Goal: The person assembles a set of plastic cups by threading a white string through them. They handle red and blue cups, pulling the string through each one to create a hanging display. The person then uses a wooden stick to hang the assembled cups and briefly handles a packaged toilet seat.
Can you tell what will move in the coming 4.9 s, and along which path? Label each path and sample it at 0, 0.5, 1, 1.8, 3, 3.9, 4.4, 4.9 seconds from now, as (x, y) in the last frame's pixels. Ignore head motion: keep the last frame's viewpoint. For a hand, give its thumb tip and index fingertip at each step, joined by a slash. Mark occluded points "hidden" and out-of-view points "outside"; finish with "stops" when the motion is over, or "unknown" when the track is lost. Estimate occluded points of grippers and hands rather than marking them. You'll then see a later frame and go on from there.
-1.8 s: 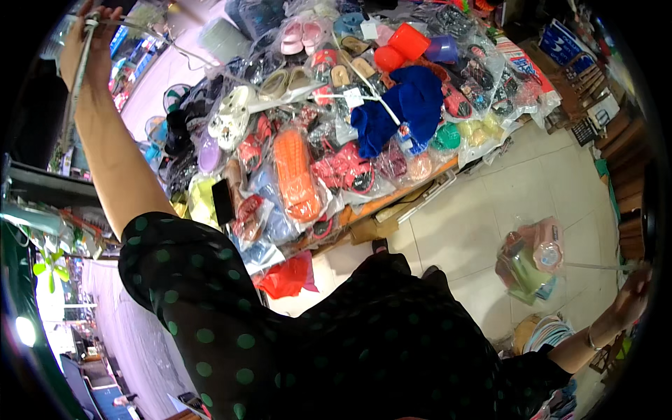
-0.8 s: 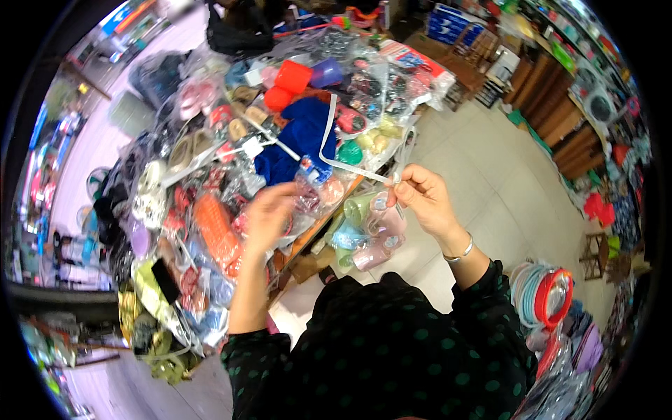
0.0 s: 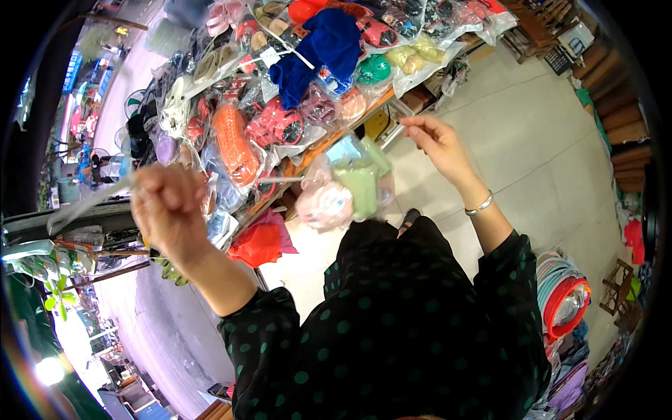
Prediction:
bunch of pastel plastic cups on a string: (344, 186) (238, 203) (175, 220) (250, 228) (252, 189) (247, 173) (211, 110) (198, 83)
metal hook: hidden hidden hidden (199, 184) (182, 201) (29, 281) hidden hidden
left hand: (146, 193)/(160, 179) (138, 299)/(151, 309) (177, 305)/(190, 312) (230, 240)/(234, 237) (212, 240)/(212, 212) (28, 291)/(37, 293) unknown
right hand: (410, 133)/(402, 125) (342, 175)/(340, 171) (307, 171)/(306, 171) (221, 216)/(225, 203) (222, 217)/(207, 207) (313, 93)/(306, 90) (287, 162)/(288, 190) (239, 71)/(248, 62)

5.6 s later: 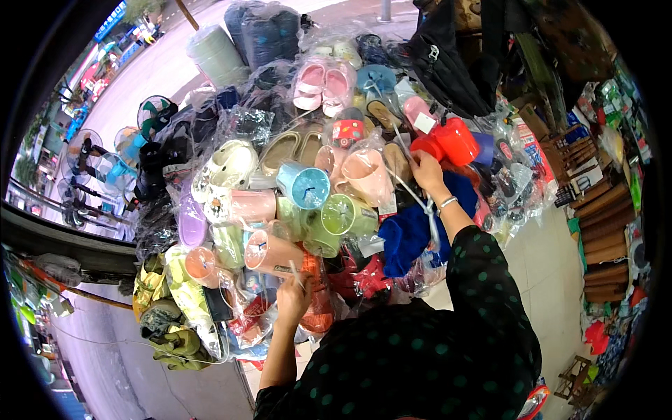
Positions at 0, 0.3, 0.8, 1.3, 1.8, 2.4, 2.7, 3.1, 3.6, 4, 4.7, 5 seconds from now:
bunch of pastel plastic cups on a string: (294, 210) (318, 203) stops
metal hook: (294, 275) (289, 291) hidden hidden hidden hidden hidden hidden hidden hidden hidden hidden
knotted white plastic strap: (428, 208) (455, 228) (485, 271) (500, 256) (556, 222) (526, 231) (522, 228) (511, 217) (524, 215) (539, 223) (520, 259) (521, 295)
left hand: (309, 282)/(307, 276) (302, 293)/(287, 275) (365, 295)/(365, 284) (466, 277)/(465, 270) (451, 280)/(448, 270) (512, 227)/(519, 212) (508, 223)/(512, 212) (476, 178)/(478, 182) (472, 131)/(478, 143) (507, 125)/(513, 137) (519, 227)/(515, 228) (505, 233)/(501, 235)
right hand: (411, 160)/(413, 153) (449, 164)/(440, 157) (485, 213)/(476, 208) (550, 200)/(545, 198) (574, 199)/(566, 201) (507, 213)/(499, 216) (505, 215)/(495, 218) (506, 228)/(497, 237) (510, 242)/(501, 252) (516, 247)/(506, 257) (517, 264)/(510, 269) (523, 298)/(518, 302)

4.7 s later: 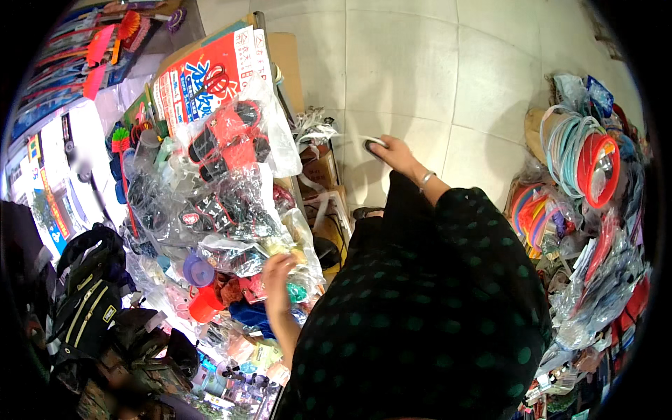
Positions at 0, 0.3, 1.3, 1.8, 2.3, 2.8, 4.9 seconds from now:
knotted white plastic strap: (368, 140) (434, 141) (443, 133) (422, 123) (415, 33) outside (58, 197)
long white plastic strap: hidden hidden (321, 175) (338, 326) (366, 400) (261, 382) (89, 70)
left hand: (277, 265)/(280, 259) (313, 163)/(319, 159) (339, 194)/(343, 195) (347, 355)/(349, 351) outside unknown
right hand: (373, 147)/(378, 150) (437, 149)/(440, 154) (462, 170)/(465, 179) (455, 153)/(458, 159) (466, 55)/(470, 67) outside/(436, 2) (66, 195)/(67, 196)

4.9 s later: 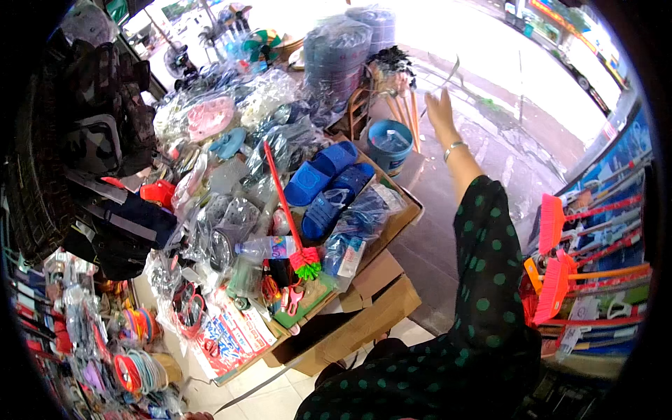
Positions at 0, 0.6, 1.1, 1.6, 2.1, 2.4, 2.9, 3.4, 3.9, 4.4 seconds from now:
long white plastic strap: (247, 394) (198, 414) outside outside (117, 406) (104, 374) (96, 325) (102, 290) (103, 283) (110, 322)
left hand: (185, 416)/(189, 408) outside unknown
right hand: (429, 94)/(435, 88) (277, 352)/(261, 334) outside outside (122, 396)/(125, 399) (110, 367)/(112, 369) (99, 320)/(103, 322) (100, 289)/(99, 284) (106, 290)/(102, 285) (109, 329)/(112, 328)

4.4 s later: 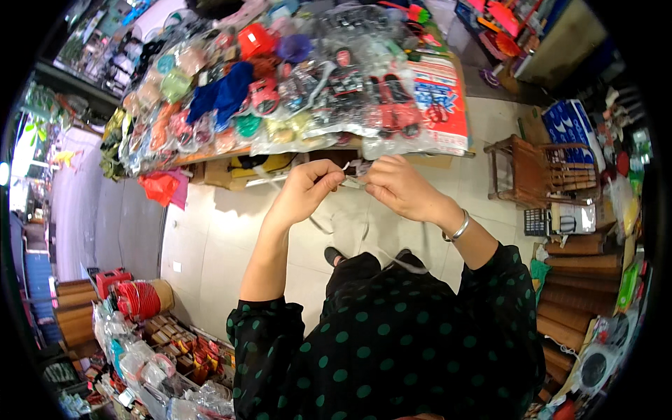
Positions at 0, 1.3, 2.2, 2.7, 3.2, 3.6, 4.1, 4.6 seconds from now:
long white plastic strap: (352, 182) (535, 97) (566, 42) (539, 10) outside outside outside outside
white plastic strap piece: hidden hidden (503, 25) outside outside outside outside hidden
left hand: (340, 176)/(337, 179) (528, 83)/(527, 87) (488, 6)/(488, 7) outside outside outside outside outside
right hand: (369, 190)/(368, 186) (542, 105)/(536, 102) (589, 54)/(586, 50) (565, 19)/(561, 16) outside outside outside outside

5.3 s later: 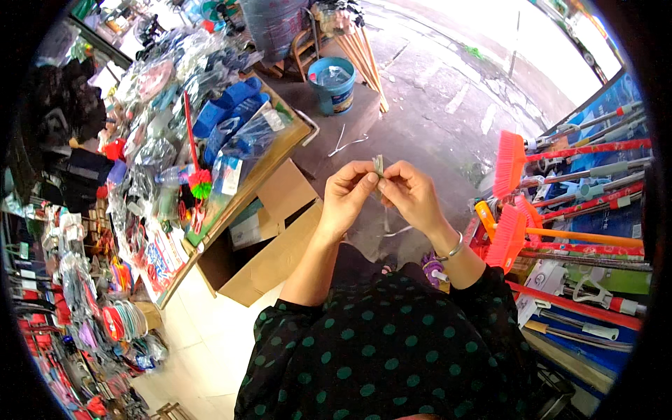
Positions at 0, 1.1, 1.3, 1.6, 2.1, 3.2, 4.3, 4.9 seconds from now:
long white plastic strap: (378, 170) (224, 296) (231, 286) (242, 270) (232, 268) (250, 259) (318, 237) (305, 229)
left hand: (374, 177)/(379, 171) (224, 315)/(223, 306) (232, 292)/(233, 288) (243, 278)/(243, 277) (235, 273)/(235, 274) (157, 310)/(159, 311) (332, 270)/(324, 243) (305, 246)/(317, 246)
right hand: (381, 181)/(382, 181) (228, 280)/(219, 272) (230, 288)/(222, 277) (243, 274)/(236, 261) (235, 269)/(234, 253) (417, 151)/(422, 141) (250, 128)/(228, 118) (308, 233)/(307, 222)

